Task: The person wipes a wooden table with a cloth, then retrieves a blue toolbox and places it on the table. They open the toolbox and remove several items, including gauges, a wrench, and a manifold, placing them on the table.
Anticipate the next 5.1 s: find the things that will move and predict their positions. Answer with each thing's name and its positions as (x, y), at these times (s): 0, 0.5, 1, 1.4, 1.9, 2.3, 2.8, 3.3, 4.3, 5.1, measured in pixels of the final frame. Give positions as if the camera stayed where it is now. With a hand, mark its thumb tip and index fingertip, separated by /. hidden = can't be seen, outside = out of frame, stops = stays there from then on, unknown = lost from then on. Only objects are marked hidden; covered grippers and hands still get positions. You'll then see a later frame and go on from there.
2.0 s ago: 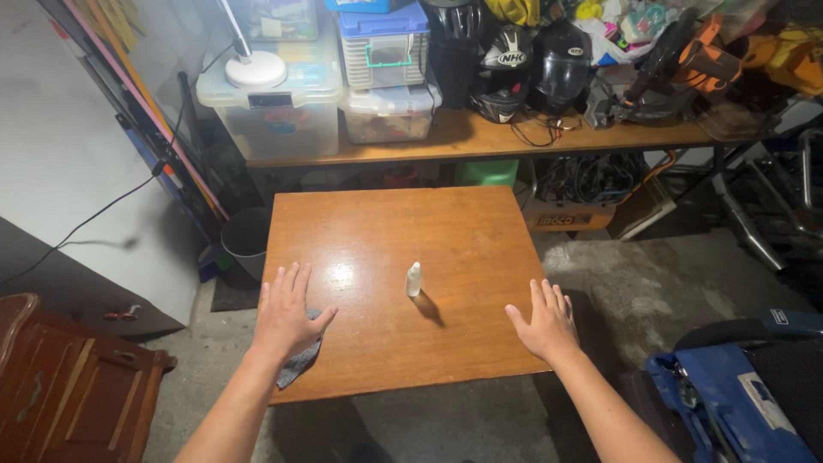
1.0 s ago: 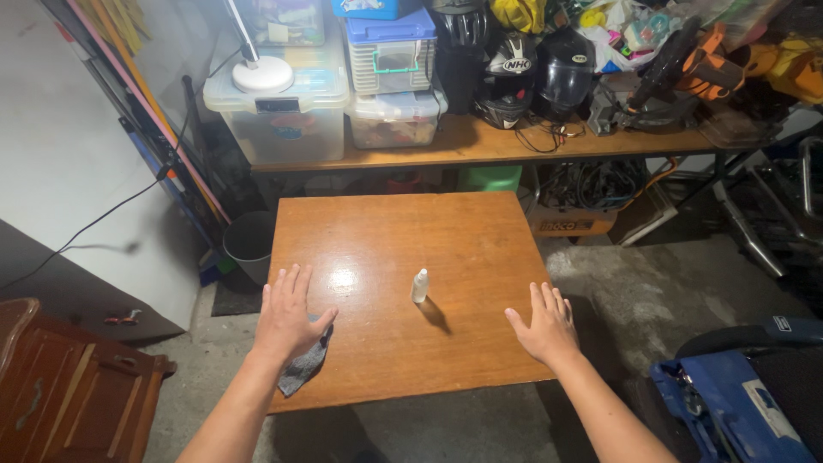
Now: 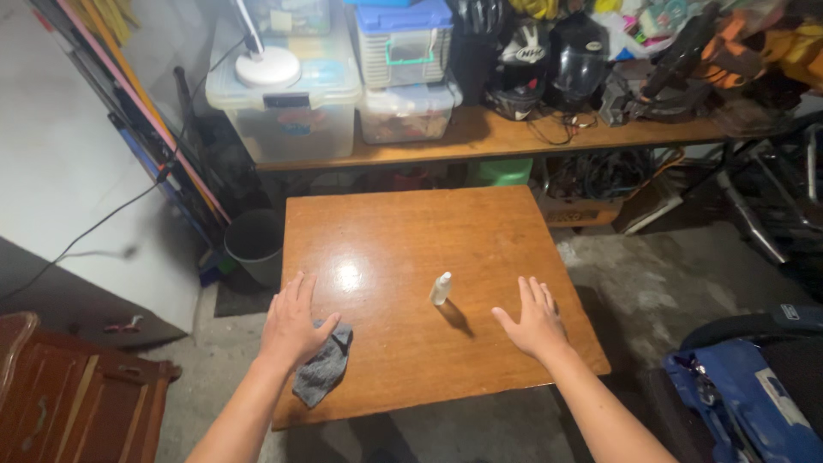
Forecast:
gray cloth: (323, 367) (325, 348) (326, 323) (317, 270) (314, 264) (313, 261) (330, 261) (330, 261) hidden hidden
small clear spray bottle: (441, 289) (443, 290) (393, 251) (332, 214) (315, 217) (314, 221) (328, 213) (328, 213) hidden hidden
left hand: (336, 317)/(309, 273) (331, 368)/(306, 332) (320, 330)/(314, 315) (309, 277)/(298, 267) (316, 271)/(298, 261) (320, 268)/(296, 257) (335, 259)/(309, 235) (422, 275)/(404, 242) outside/(715, 415) (732, 440)/(700, 418)
right hand: (495, 312)/(525, 276) (436, 306)/(452, 278) (383, 258)/(390, 244) (324, 220)/(327, 206) (309, 224)/(311, 212) (316, 230)/(324, 201) (439, 245)/(456, 223) (599, 350)/(631, 339) outside outside

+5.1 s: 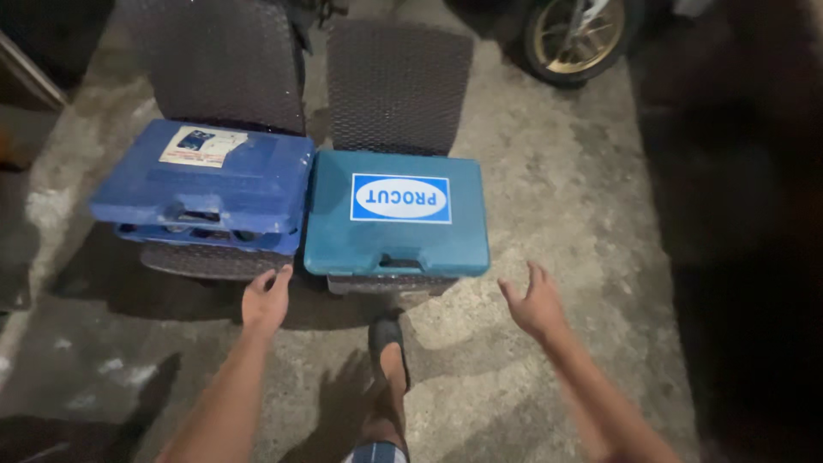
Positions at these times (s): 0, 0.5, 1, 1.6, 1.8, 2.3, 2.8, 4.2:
teal PROCUT toolbox: (397, 213) (420, 242) (428, 237) (427, 257) (427, 257) (423, 259) (419, 283) outside
left hand: (288, 269)/(271, 272) (327, 279)/(308, 300) (347, 268)/(330, 285) (344, 293)/(346, 303) (339, 277)/(342, 297) (336, 260)/(327, 280) (329, 287)/(321, 304) outside
right hand: (504, 284)/(533, 262) (507, 270)/(522, 280) (513, 255)/(523, 275) (516, 272)/(512, 285) (523, 260)/(518, 282) (518, 232)/(505, 247) (513, 259)/(495, 269) (233, 416)/(243, 428)

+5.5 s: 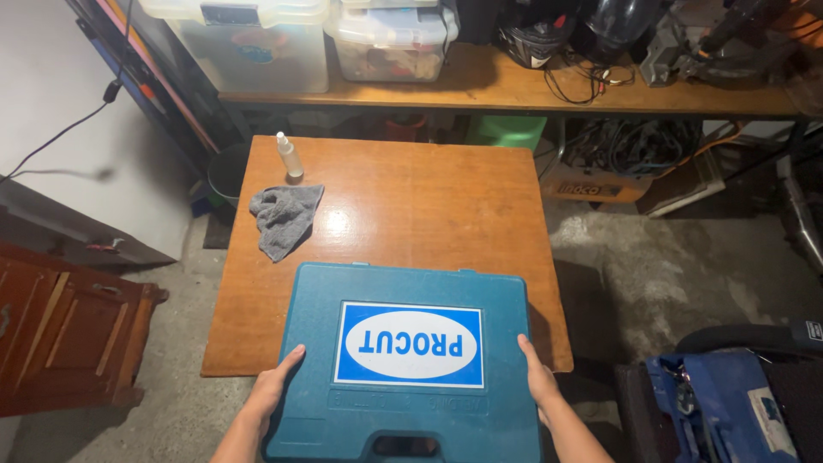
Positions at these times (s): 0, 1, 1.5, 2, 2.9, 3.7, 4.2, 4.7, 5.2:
gray cloth: (284, 217) (284, 217) (284, 217) (284, 217) (292, 208) (476, 308) (497, 312) stops
teal PROCUT toolbox: (406, 360) (403, 350) (371, 327) (333, 313) (324, 317) (305, 304) (305, 304) (307, 311) (302, 318)
left hand: (301, 351)/(312, 372) (300, 332)/(275, 359) (264, 309)/(246, 336) (228, 282)/(212, 306) (271, 209)/(271, 200) (398, 309)/(400, 280) (199, 366)/(150, 377) (209, 374)/(237, 376) (201, 381)/(248, 386)
right hand: (521, 337)/(505, 357) (512, 314)/(535, 339) (474, 292)/(499, 316) (440, 284)/(465, 309) (431, 287)/(455, 307) (474, 304)/(501, 288) (455, 357)/(468, 357) (436, 374)/(418, 378) (432, 388)/(407, 394)

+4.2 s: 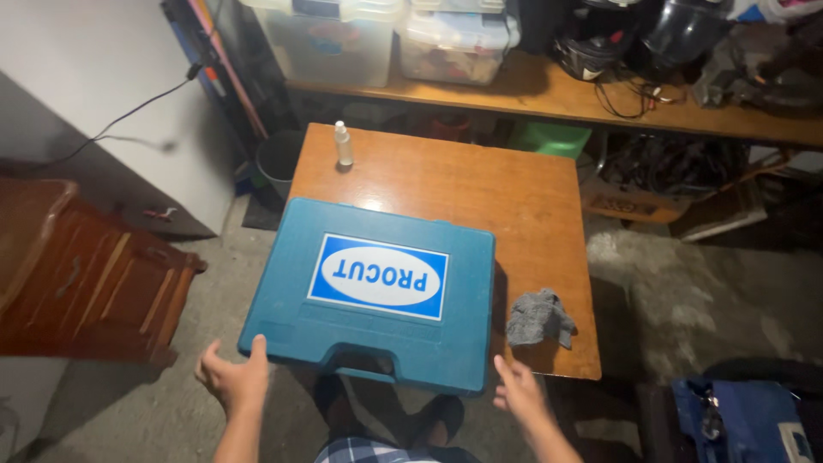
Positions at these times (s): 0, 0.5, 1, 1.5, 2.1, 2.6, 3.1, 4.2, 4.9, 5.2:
left hand: (260, 339)/(215, 344) (265, 348)/(284, 354) (260, 353)/(296, 364) (256, 358)/(292, 369) (258, 356)/(291, 369) (258, 356)/(294, 372) (259, 355)/(295, 371) (266, 351)/(271, 349) (262, 351)/(280, 362) (268, 350)/(283, 367)
right hand: (498, 361)/(506, 363) (480, 375)/(458, 377) (476, 388)/(445, 392) (474, 392)/(445, 391) (473, 391)/(441, 391) (471, 391)/(439, 398) (470, 389)/(439, 392) (306, 362)/(291, 372) (296, 356)/(285, 360) (299, 357)/(285, 362)

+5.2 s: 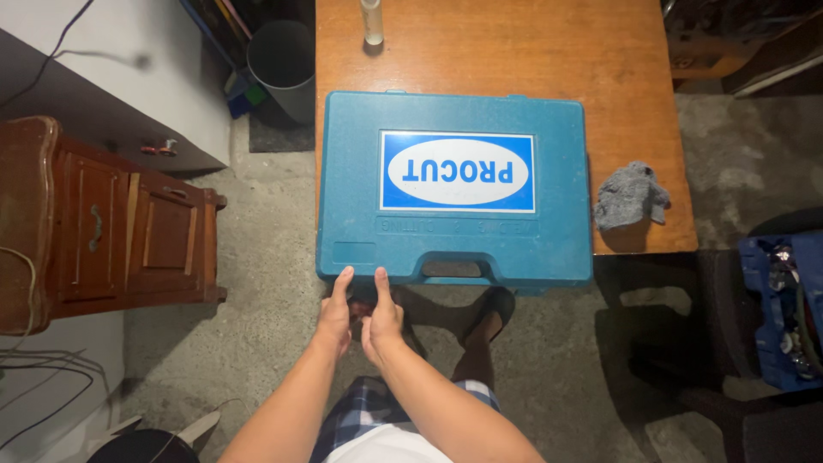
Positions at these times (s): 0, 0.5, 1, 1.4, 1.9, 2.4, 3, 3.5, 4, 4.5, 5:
small clear spray bottle: (372, 19) (372, 19) (372, 19) (372, 19) (372, 19) (366, 18) (427, 30) (658, 134) (654, 223) (648, 231) (642, 226)
left hand: (346, 271)/(361, 285) (347, 277)/(356, 295) (350, 249)/(298, 225) (356, 245)/(303, 215) (395, 165)/(349, 109) (376, 111)/(340, 72) (381, 124)/(346, 87) (472, 239)/(459, 179) (474, 283)/(475, 212) (485, 282)/(481, 216) (404, 246)/(330, 210)
right hand: (382, 273)/(364, 281) (407, 288)/(403, 297) (450, 275)/(459, 267) (428, 289)/(433, 271) (410, 71)/(424, 39) (354, 4)/outside (427, 4)/outside (685, 116)/(694, 116) (675, 213)/(685, 214) (667, 225)/(678, 224) (587, 245)/(612, 242)

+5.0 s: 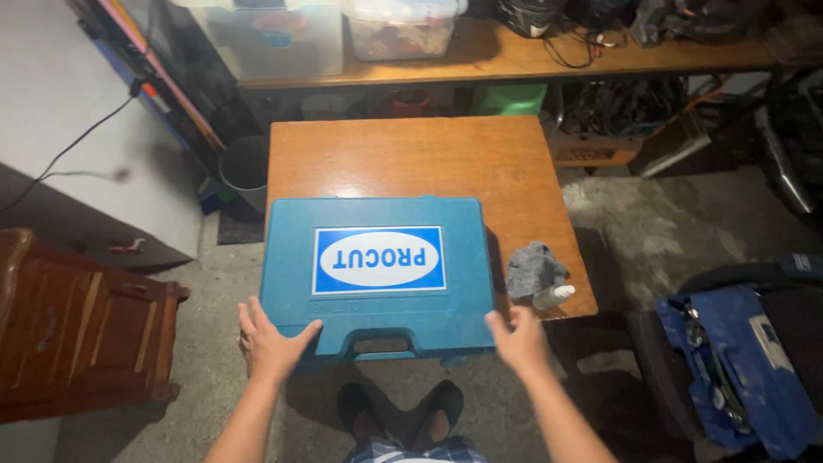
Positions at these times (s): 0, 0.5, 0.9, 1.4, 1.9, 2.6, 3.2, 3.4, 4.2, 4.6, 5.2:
teal PROCUT toolbox: (378, 277) (371, 273) (361, 271) (363, 267) (368, 263) (355, 265) (354, 240) (356, 228) (364, 198) (361, 196) (358, 204)
left hand: (320, 327)/(252, 298) (308, 330)/(241, 310) (297, 329)/(232, 310) (288, 320)/(244, 313) (254, 295)/(222, 301) (184, 236)/(185, 236) (166, 134)/(193, 144) (158, 110)/(191, 115) (224, 84)/(229, 93) (234, 89)/(239, 90) (256, 107)/(248, 99)
right hand: (491, 316)/(516, 312) (457, 314)/(473, 308) (445, 308)/(463, 301) (445, 303)/(461, 307) (462, 287)/(478, 296) (492, 216)/(500, 208) (504, 130)/(496, 137) (504, 97)/(487, 107) (465, 102)/(469, 88) (451, 104)/(454, 93) (436, 113)/(437, 99)

